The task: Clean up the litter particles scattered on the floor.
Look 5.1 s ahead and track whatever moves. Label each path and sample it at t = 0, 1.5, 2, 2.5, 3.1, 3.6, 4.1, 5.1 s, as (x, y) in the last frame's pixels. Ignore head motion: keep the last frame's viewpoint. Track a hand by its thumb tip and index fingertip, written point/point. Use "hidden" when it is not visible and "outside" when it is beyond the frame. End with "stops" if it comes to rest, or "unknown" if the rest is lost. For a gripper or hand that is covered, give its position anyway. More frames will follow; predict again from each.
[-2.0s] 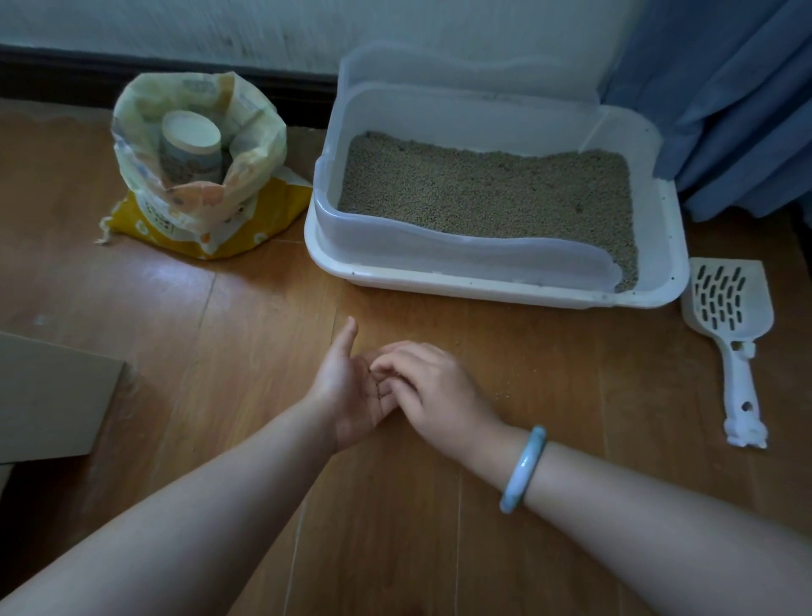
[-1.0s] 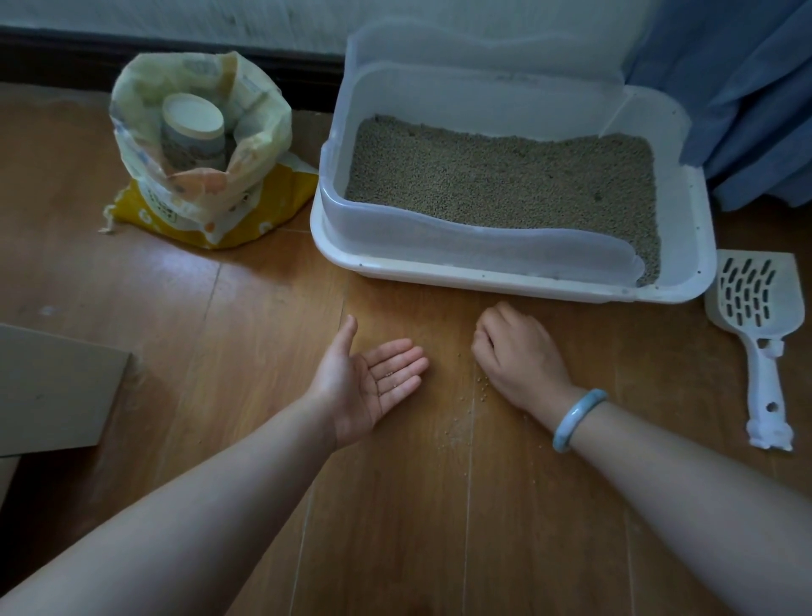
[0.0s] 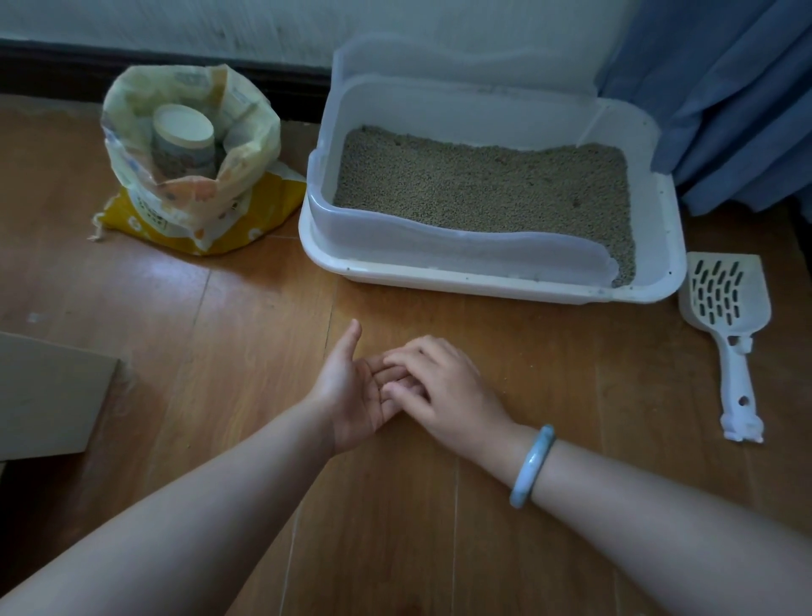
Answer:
right hand: (391, 381)/(389, 366) (471, 378)/(470, 386) (474, 371)/(467, 366) (466, 385)/(465, 381) (461, 385)/(463, 384) (411, 388)/(409, 386) (501, 392)/(503, 380) (493, 400)/(495, 394)

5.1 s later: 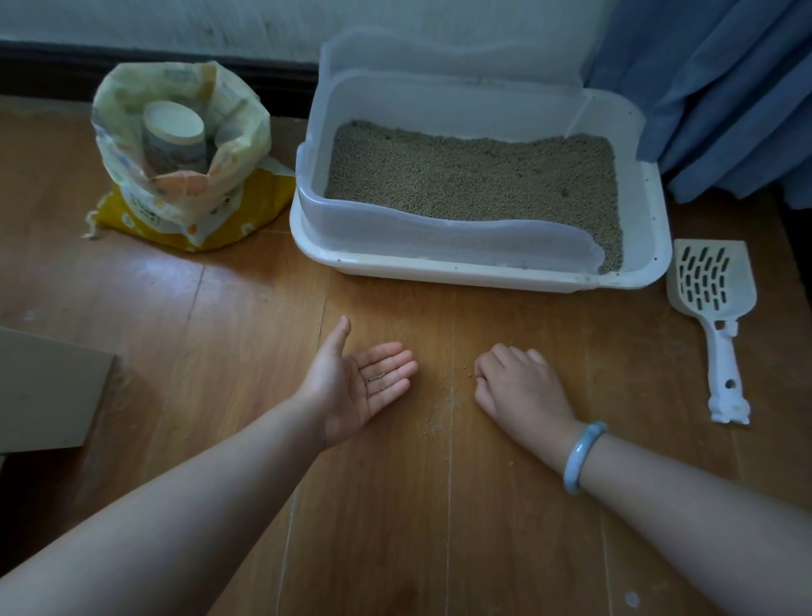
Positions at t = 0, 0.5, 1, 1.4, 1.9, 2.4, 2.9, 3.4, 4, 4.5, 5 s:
small grey cat litter granules: (376, 377) (377, 383) (362, 372) (356, 372) (363, 375) (362, 381) (360, 378) (355, 374) (354, 375) (363, 390) (344, 377)
left hand: (351, 317)/(404, 351) (361, 316)/(417, 357) (336, 314)/(390, 343) (326, 314)/(382, 344) (337, 318)/(390, 350) (337, 326)/(390, 354) (333, 323)/(385, 350) (327, 321)/(380, 347) (327, 322)/(379, 349) (345, 328)/(400, 362) (316, 322)/(371, 349)
right hand: (486, 387)/(487, 381) (397, 371)/(395, 372) (470, 382)/(470, 370) (468, 370)/(474, 368) (467, 359)/(474, 363) (446, 372)/(441, 369) (439, 389)/(442, 386) (463, 368)/(463, 368) (450, 384)/(444, 379) (380, 397)/(365, 382) (420, 485)/(424, 482)

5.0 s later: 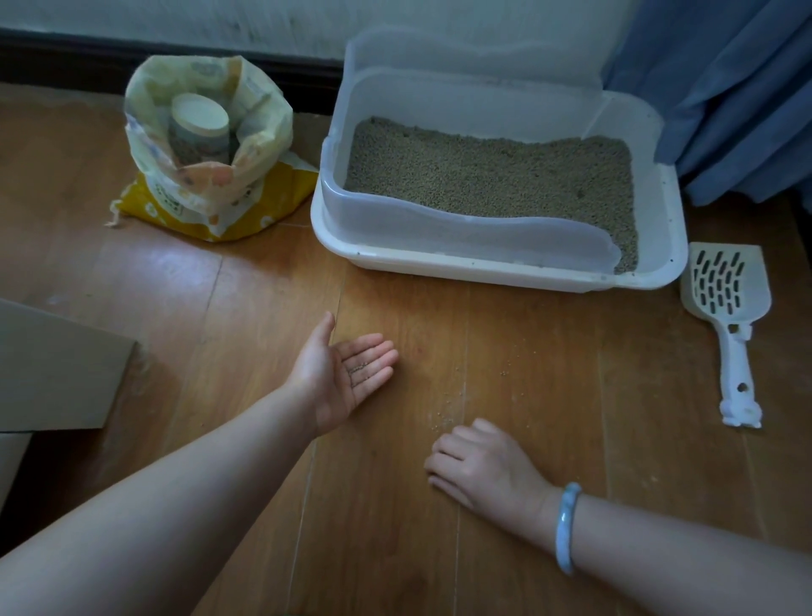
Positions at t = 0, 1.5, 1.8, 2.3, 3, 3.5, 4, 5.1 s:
small grey cat litter granules: (359, 368) (332, 371) (365, 379) (381, 374) (395, 379) (415, 364) (456, 237) hidden
left hand: (334, 313)/(386, 341) (309, 319)/(360, 342) (345, 323)/(393, 353) (364, 318)/(410, 347) (375, 317)/(424, 348) (373, 303)/(445, 336) (363, 158)/(486, 162) unknown
right hand: (431, 477)/(435, 474) (389, 341)/(402, 343) (394, 345)/(390, 343) (508, 385)/(509, 371) (491, 359)/(499, 368) (458, 331)/(443, 338) (603, 114)/(564, 123) unknown

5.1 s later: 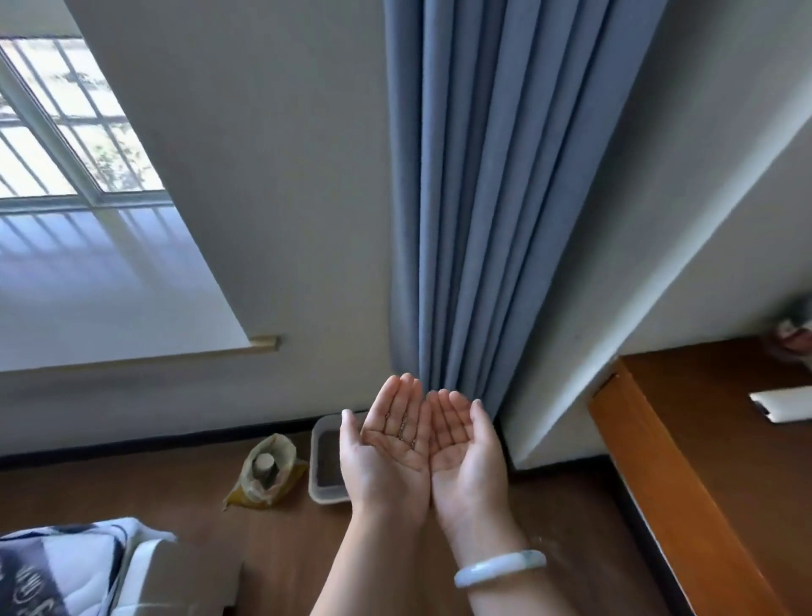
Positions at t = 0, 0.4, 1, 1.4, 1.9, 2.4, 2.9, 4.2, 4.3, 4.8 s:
small grey cat litter granules: (402, 428) (500, 468) outside hidden hidden hidden hidden hidden hidden hidden
left hand: (353, 404)/(407, 382) (450, 420)/(516, 412) outside unknown
right hand: (467, 398)/(447, 398) (609, 477)/(579, 457) unknown

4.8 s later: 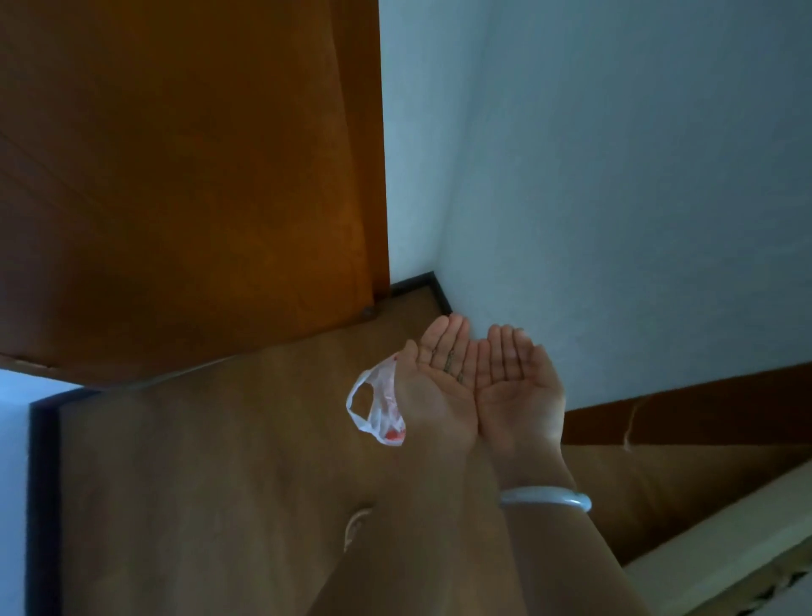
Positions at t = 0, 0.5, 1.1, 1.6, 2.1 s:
small grey cat litter granules: (450, 365) (435, 382) (423, 385) hidden hidden
left hand: (411, 348)/(452, 317) (418, 370)/(438, 359) (412, 373)/(429, 368) (432, 391)/(432, 364) (436, 387)/(434, 366)
right hand: (525, 343)/(502, 327) (474, 375)/(464, 366) (452, 377)/(446, 373) (448, 384)/(449, 370) (448, 387)/(450, 370)

